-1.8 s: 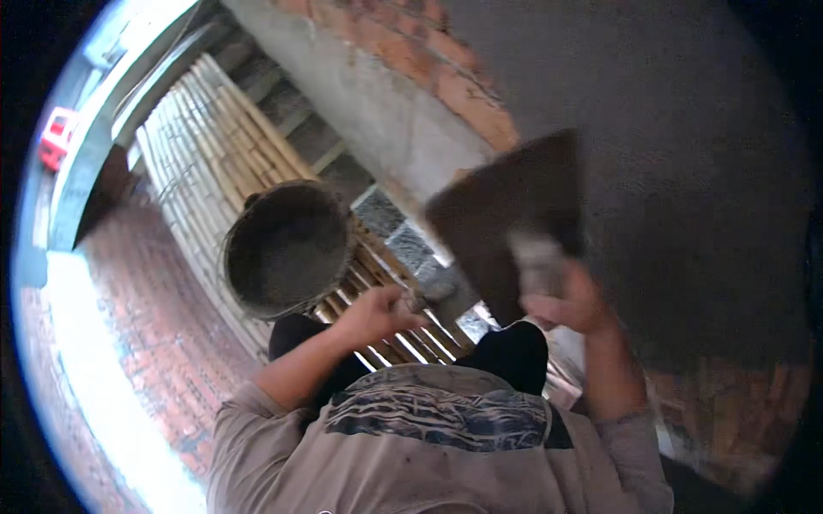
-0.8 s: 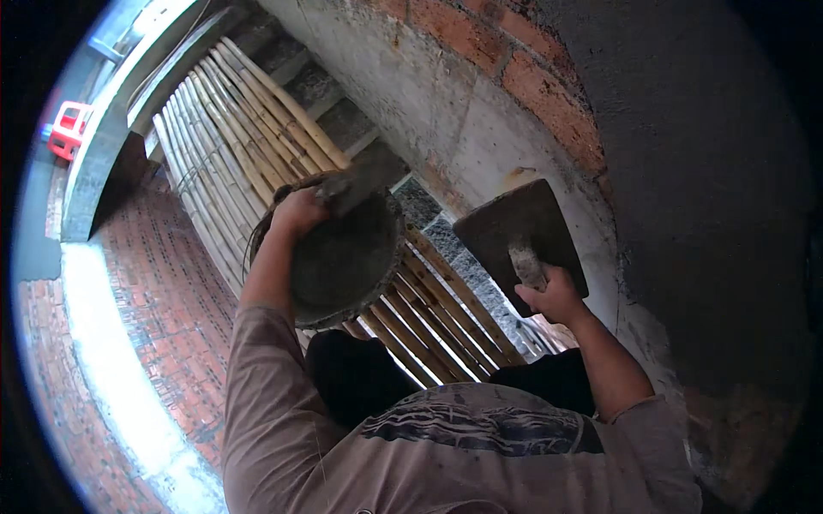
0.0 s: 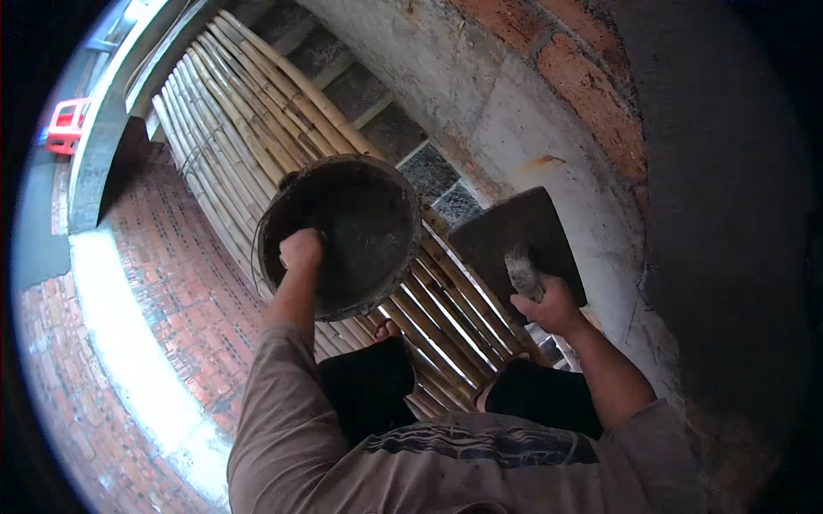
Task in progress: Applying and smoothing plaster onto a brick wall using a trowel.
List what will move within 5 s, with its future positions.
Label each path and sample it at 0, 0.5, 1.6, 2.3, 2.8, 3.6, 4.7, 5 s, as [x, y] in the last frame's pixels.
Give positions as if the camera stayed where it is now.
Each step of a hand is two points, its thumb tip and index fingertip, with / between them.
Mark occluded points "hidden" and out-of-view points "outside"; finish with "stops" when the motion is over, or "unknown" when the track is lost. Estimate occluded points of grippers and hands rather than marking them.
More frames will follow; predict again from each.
wide rectangular plastering float: [518, 253] [552, 295] hidden hidden hidden hidden hidden hidden
narrow steel trowel: [332, 234] [355, 217] hidden hidden hidden hidden hidden hidden
right hand: [519, 297]/[524, 292] [545, 345]/[550, 335] unknown

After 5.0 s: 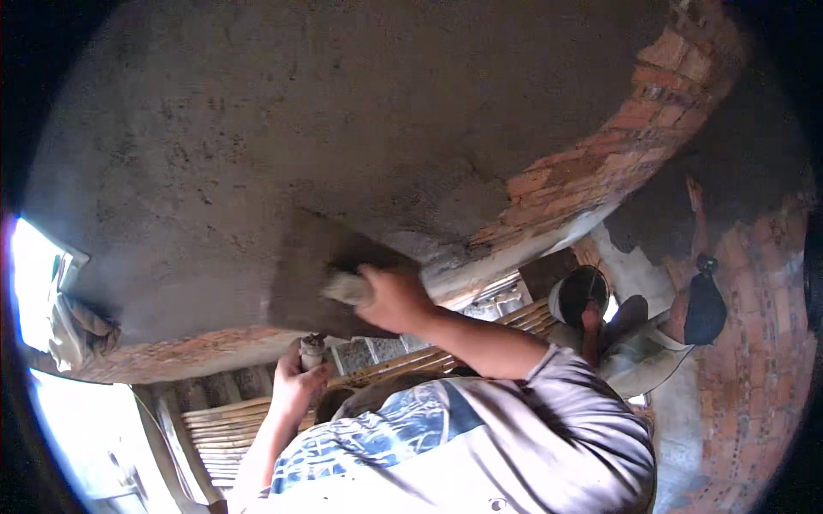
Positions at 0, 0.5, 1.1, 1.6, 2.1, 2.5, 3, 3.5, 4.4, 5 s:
wide rectangular plastering float: [337, 276] [441, 287] [421, 257] [464, 170] [347, 243] [399, 167] [310, 250] [342, 124] [399, 254] [355, 208]
narrow steel trowel: [312, 347] [318, 248] [312, 344] [295, 356] [290, 375] [282, 384] [285, 372] [284, 389] stops
left hand: [325, 372]/[318, 348] [330, 361]/[319, 339] [312, 403]/[303, 383] [315, 419]/[299, 404] [323, 428]/[305, 416] [319, 432]/[301, 423] [321, 423]/[303, 414] [324, 434]/[306, 426] stops
right hand: [365, 306]/[365, 289] [428, 348]/[432, 321] [416, 286]/[411, 260] [479, 206]/[484, 180] [344, 280]/[348, 260] [430, 211]/[429, 188] [323, 278]/[331, 267] [368, 186]/[374, 188] [413, 288]/[406, 269] [383, 248]/[382, 222]

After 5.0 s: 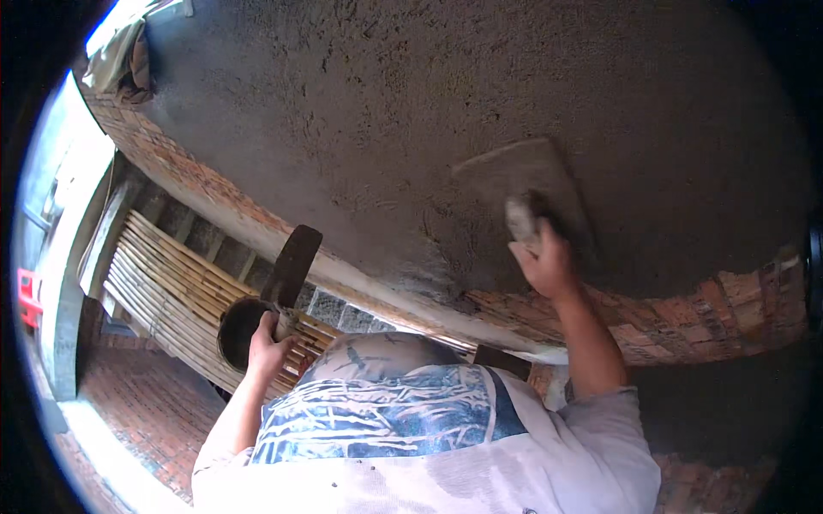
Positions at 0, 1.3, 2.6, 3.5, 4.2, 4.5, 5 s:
wide rectangular plastering float: [525, 199] [375, 116] [569, 253] [613, 244] [668, 227] [666, 208] [610, 229]
narrow steel trowel: [291, 274] [286, 297] [295, 286] [421, 272] [488, 232] [497, 212] [565, 98]
left hand: [293, 341]/[281, 323] [300, 363]/[286, 348] [297, 348]/[287, 333] [377, 327]/[373, 314] [401, 270]/[404, 252] [378, 210]/[391, 200] [438, 115]/[451, 102]
right hand: [516, 247]/[530, 228] [361, 165]/[383, 168] [545, 285]/[563, 279] [597, 278]/[594, 278] [661, 254]/[644, 251] [689, 258]/[658, 247] [603, 254]/[590, 262]

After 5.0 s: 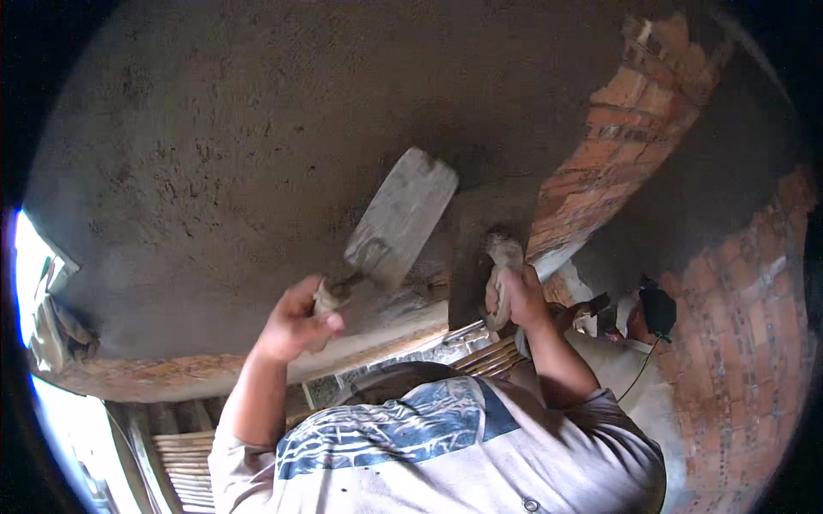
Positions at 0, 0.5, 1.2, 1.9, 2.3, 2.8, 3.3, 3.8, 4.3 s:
wide rectangular plastering float: [494, 251] [503, 241] [489, 275] [459, 271] [456, 268] [444, 277] [420, 256] [450, 288] [398, 279]
narrow steel trowel: [395, 225] [370, 261] [392, 273] [367, 224] [402, 257] [392, 250] [398, 323] [348, 267] [282, 352]
left hand: [341, 323]/[339, 303] [333, 348]/[330, 335] [366, 336]/[359, 329] [338, 305]/[329, 276] [350, 292]/[359, 281] [346, 297]/[348, 284] [379, 357]/[377, 351] [336, 350]/[324, 334] [273, 390]/[265, 378]
right hand: [500, 273]/[496, 284] [500, 278]/[506, 280] [461, 324]/[472, 310] [454, 288]/[456, 264] [446, 278]/[445, 252] [441, 287]/[441, 264] [444, 288]/[442, 293] [442, 329]/[452, 315] [384, 314]/[404, 306]

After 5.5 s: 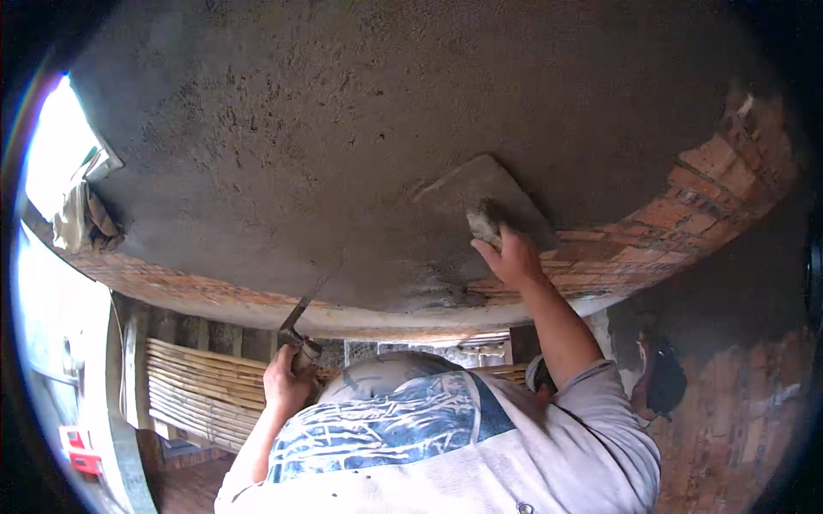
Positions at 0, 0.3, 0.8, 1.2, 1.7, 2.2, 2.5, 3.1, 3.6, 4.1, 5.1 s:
wide rectangular plastering float: [484, 208] [515, 219] [491, 235] [497, 121] [541, 210] [516, 210] [486, 236] [470, 249] [453, 236] [435, 239] [446, 244]
narrow steel trowel: [302, 311] [309, 303] [328, 322] [288, 292] [287, 319] [286, 322] [285, 328] [271, 332] [279, 320] [266, 334] [248, 352]
left hand: [310, 373]/[298, 355] [314, 374]/[300, 357] [339, 382]/[326, 369] [296, 360]/[285, 344] [298, 377]/[288, 362] [302, 384]/[292, 368] [298, 390]/[288, 374] [287, 392]/[277, 378] [292, 383]/[284, 373] [284, 395]/[276, 384] [267, 393]/[260, 386]
right hand: [476, 244]/[491, 230] [503, 259]/[513, 248] [491, 269]/[500, 264] [497, 178]/[507, 173] [534, 240]/[537, 236] [513, 243]/[520, 236] [487, 263]/[494, 254] [472, 272]/[486, 271] [445, 258]/[460, 255] [422, 262]/[441, 264] [451, 274]/[462, 264]

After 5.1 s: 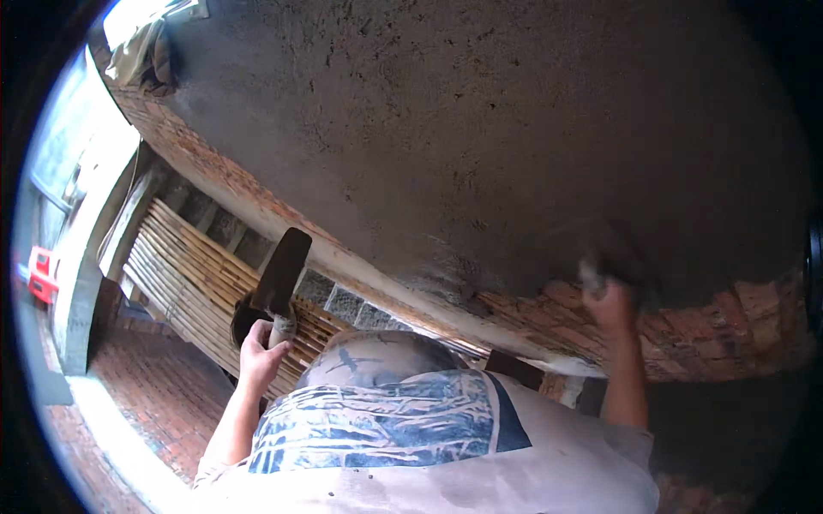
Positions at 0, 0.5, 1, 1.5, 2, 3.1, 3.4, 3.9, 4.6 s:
wide rectangular plastering float: [594, 261] [520, 287] [393, 257] [380, 259] [402, 289] [368, 287] [378, 238] [321, 213] [374, 245]
narrow steel trowel: [280, 279] [283, 277] [278, 322] [238, 284] [270, 281] [271, 271] [246, 275] [213, 297] [217, 325]
left hand: [287, 347]/[279, 332] [281, 350]/[274, 335] [258, 354]/[265, 354] [216, 330]/[224, 334] [244, 327]/[248, 330] [258, 330]/[255, 307] [240, 336]/[236, 317] [219, 352]/[214, 339] [230, 371]/[227, 365]
right hand: [587, 296]/[598, 290] [498, 304]/[510, 298] [374, 313]/[390, 305] [379, 312]/[403, 304] [405, 327]/[418, 315] [351, 312]/[366, 298] [361, 273]/[379, 266] [317, 255]/[339, 247] [362, 275]/[378, 267]

